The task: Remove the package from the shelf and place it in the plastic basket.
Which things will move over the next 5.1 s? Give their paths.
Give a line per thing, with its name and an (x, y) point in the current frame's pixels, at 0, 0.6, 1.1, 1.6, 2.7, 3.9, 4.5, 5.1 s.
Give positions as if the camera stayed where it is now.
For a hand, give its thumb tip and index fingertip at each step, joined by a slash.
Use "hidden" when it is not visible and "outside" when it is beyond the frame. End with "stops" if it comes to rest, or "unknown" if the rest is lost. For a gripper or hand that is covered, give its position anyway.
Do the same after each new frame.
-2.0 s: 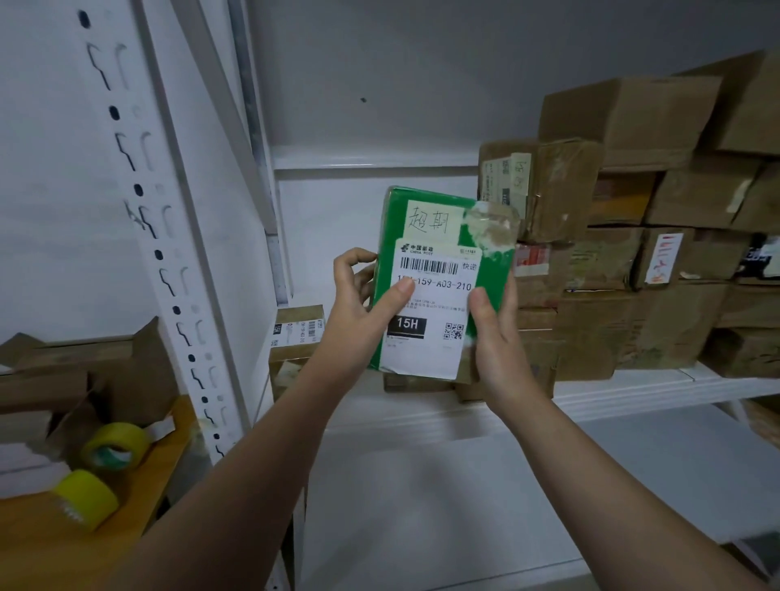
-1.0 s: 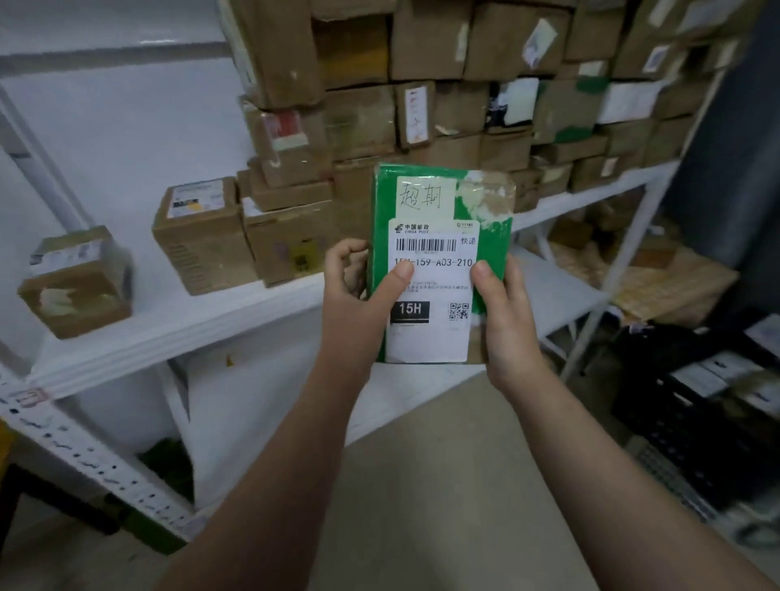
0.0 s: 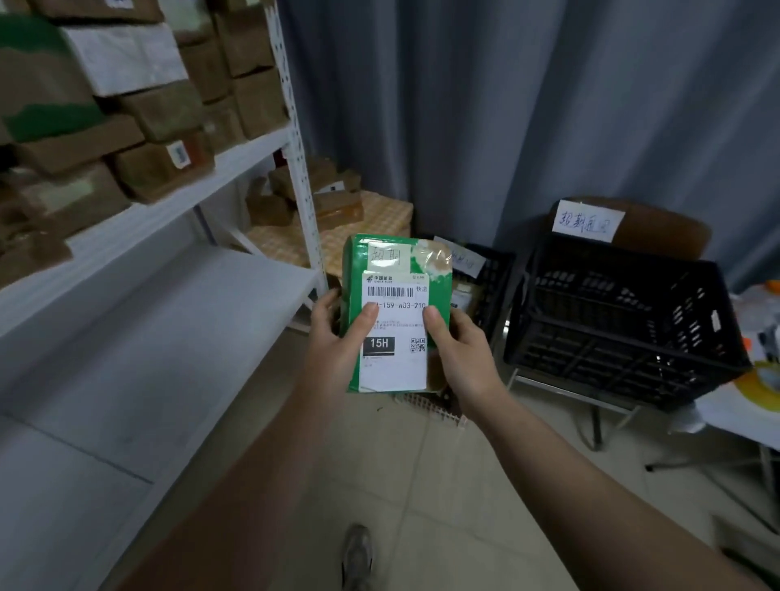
green box with 15H label: (396, 313) (431, 243) (445, 293) (442, 329) (429, 292) hidden hidden hidden
left hand: (377, 307)/(347, 286) (412, 228)/(404, 222) (430, 282)/(436, 287) (401, 328)/(417, 318) (414, 277)/(414, 261) unknown
right hand: (425, 309)/(420, 304) (438, 257)/(454, 237) (422, 297)/(461, 288) (419, 332)/(452, 319) (430, 277)/(441, 265) outside unknown

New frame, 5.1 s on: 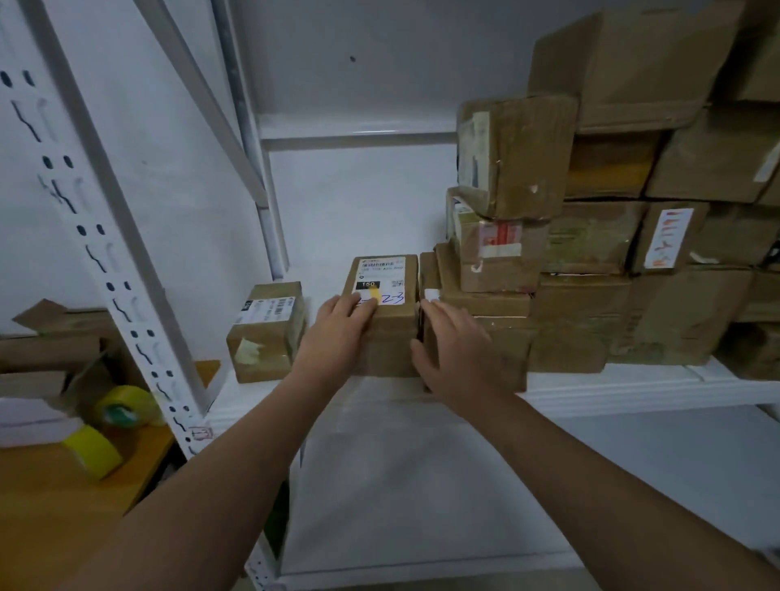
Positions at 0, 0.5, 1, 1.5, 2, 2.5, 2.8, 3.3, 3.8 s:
brown box with 150 label marked 2-2-3: (383, 313) (357, 304) (339, 298) (327, 298) (271, 225) (300, 277) (332, 289) (282, 330) (274, 340)
small brown box with torn sticker: (267, 330) (267, 330) (267, 330) (267, 330) (267, 330) (267, 330) (262, 314) (237, 211) (226, 247)
left hand: (365, 329)/(371, 291) (331, 333)/(316, 319) (280, 313)/(287, 287) (269, 325)/(273, 293) (242, 255)/(214, 213) (292, 319)/(264, 271) (294, 330)/(276, 305) (261, 251)/(242, 212) (255, 257)/(236, 235)
right hand: (414, 336)/(424, 300) (382, 335)/(409, 304) (362, 337)/(376, 307) (348, 330)/(366, 303) (285, 241)/(306, 211) (324, 252)/(317, 261) (338, 268)/(379, 256) (283, 300)/(290, 289) (282, 298)/(275, 297)

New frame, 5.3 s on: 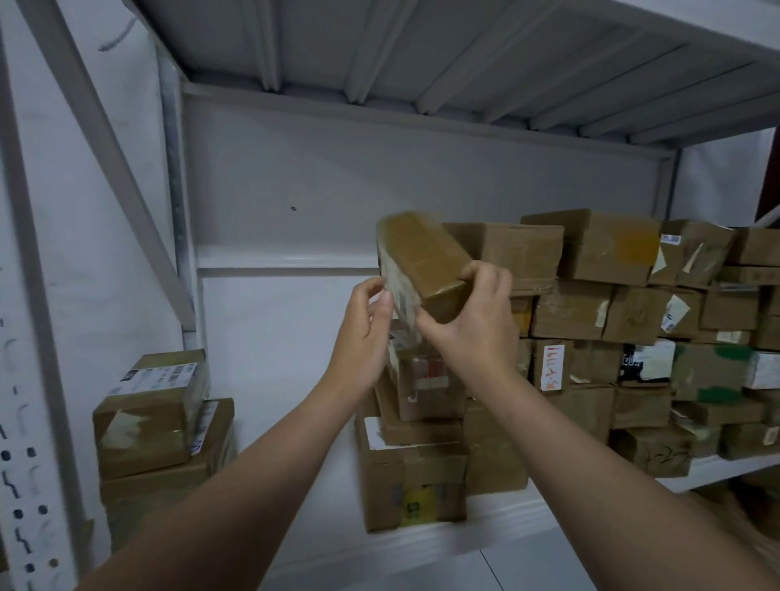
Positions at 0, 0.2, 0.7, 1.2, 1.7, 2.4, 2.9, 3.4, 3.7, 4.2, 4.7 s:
brown box with 15H label and sticky note: (423, 271) (414, 230) (375, 252) (370, 285) (511, 499) outside outside outside outside outside outside
left hand: (391, 292)/(390, 275) (384, 286)/(348, 260) (339, 305)/(330, 265) (324, 332)/(311, 286) (480, 557)/(440, 480) outside outside outside outside outside outside
right hand: (412, 305)/(462, 270) (446, 292)/(489, 247) (416, 324)/(429, 274) (427, 321)/(427, 311) (602, 572)/(589, 535) outside outside outside outside outside outside

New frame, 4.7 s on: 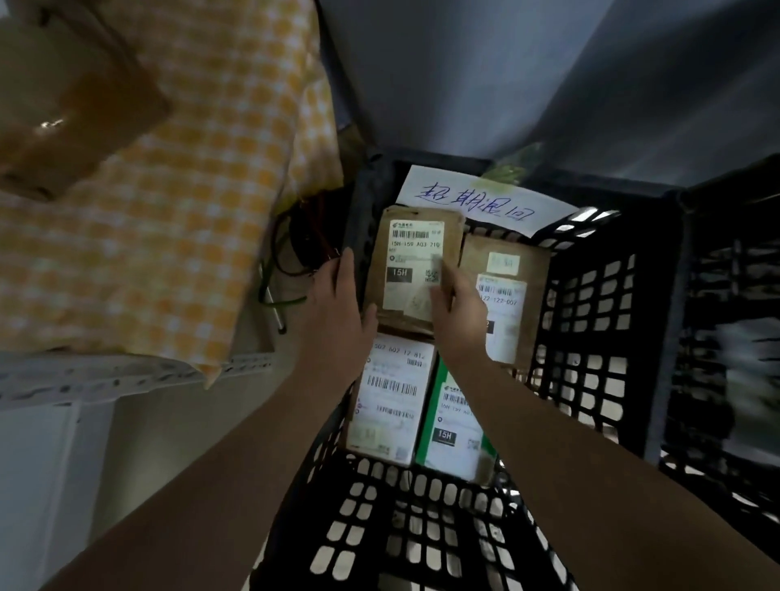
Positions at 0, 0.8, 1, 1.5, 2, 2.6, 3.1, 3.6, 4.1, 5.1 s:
left hand: (371, 299)/(343, 245) (395, 415)/(363, 331) outside/(438, 567) unknown
right hand: (437, 285)/(441, 256) (490, 390)/(487, 294) unknown

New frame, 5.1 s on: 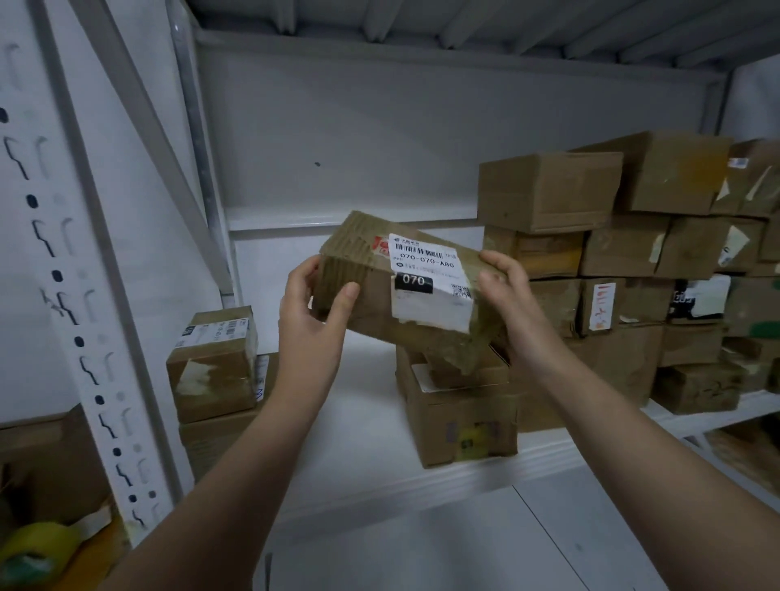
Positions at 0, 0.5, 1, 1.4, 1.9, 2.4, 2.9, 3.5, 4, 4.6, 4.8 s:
brown box with 070 label and red tape: (408, 290) (362, 320) (321, 405) (305, 404) (335, 442) stops
flat brown box with 507 label: (463, 372) (463, 372) (463, 372) (463, 372) (463, 372) (447, 355) (430, 367) (392, 326) (383, 326) (381, 355) (374, 349)
left hand: (352, 282)/(328, 249) (284, 378)/(292, 339) (268, 383)/(244, 333) (255, 378)/(239, 344) (389, 382)/(379, 347) (469, 405)/(440, 368) (395, 404)/(408, 370) (368, 393)/(357, 346) (340, 390)/(340, 346) (352, 380)/(338, 361) (348, 400)/(373, 356)
right hand: (477, 274)/(477, 250) (366, 370)/(412, 309) (290, 437)/(338, 400) (296, 421)/(316, 399) (442, 373)/(444, 360) (485, 388)/(483, 370) (470, 344)/(486, 322) (464, 335)/(486, 332) (460, 350)/(479, 352) (460, 305)/(439, 313) (418, 310)/(416, 313)

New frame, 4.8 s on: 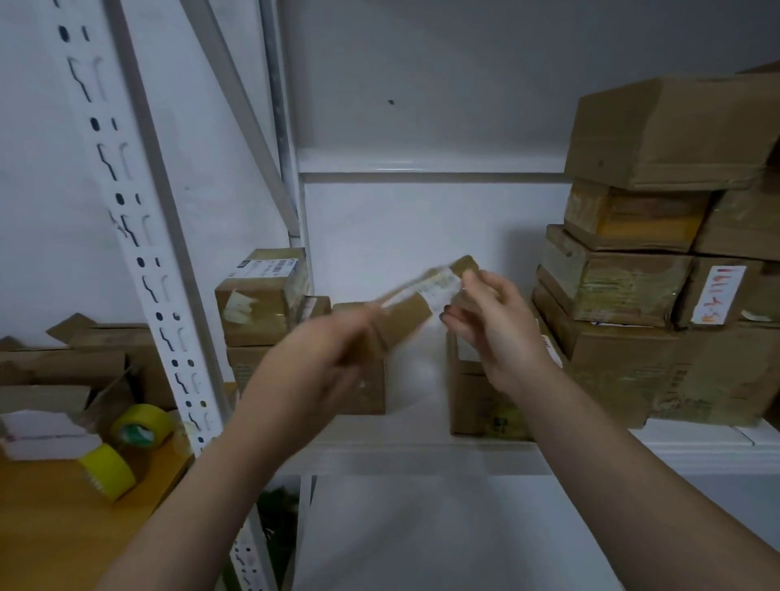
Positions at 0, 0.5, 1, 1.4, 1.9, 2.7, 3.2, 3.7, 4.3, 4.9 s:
flat brown box with 507 label: (412, 307) (376, 311) (361, 325) (358, 330) (358, 330) (358, 330) (358, 330) (358, 330) hidden hidden
large brown box with 032 label and yellow tape: (487, 392) (487, 392) (487, 392) (509, 366) (521, 402) (569, 419) (617, 432) (694, 485) outside outside
left hand: (368, 355)/(397, 313) (345, 384)/(362, 347) (367, 367)/(363, 343) (491, 384)/(480, 345) (484, 429)/(482, 424) (497, 441)/(433, 361) (515, 416)/(448, 368) (590, 467)/(509, 397) outside outside
right hand: (466, 271)/(466, 274) (402, 315)/(408, 287) (411, 328)/(402, 317) (560, 383)/(568, 365) (555, 412)/(574, 428) (637, 468)/(664, 425) (762, 426)/(770, 383) outside outside unknown

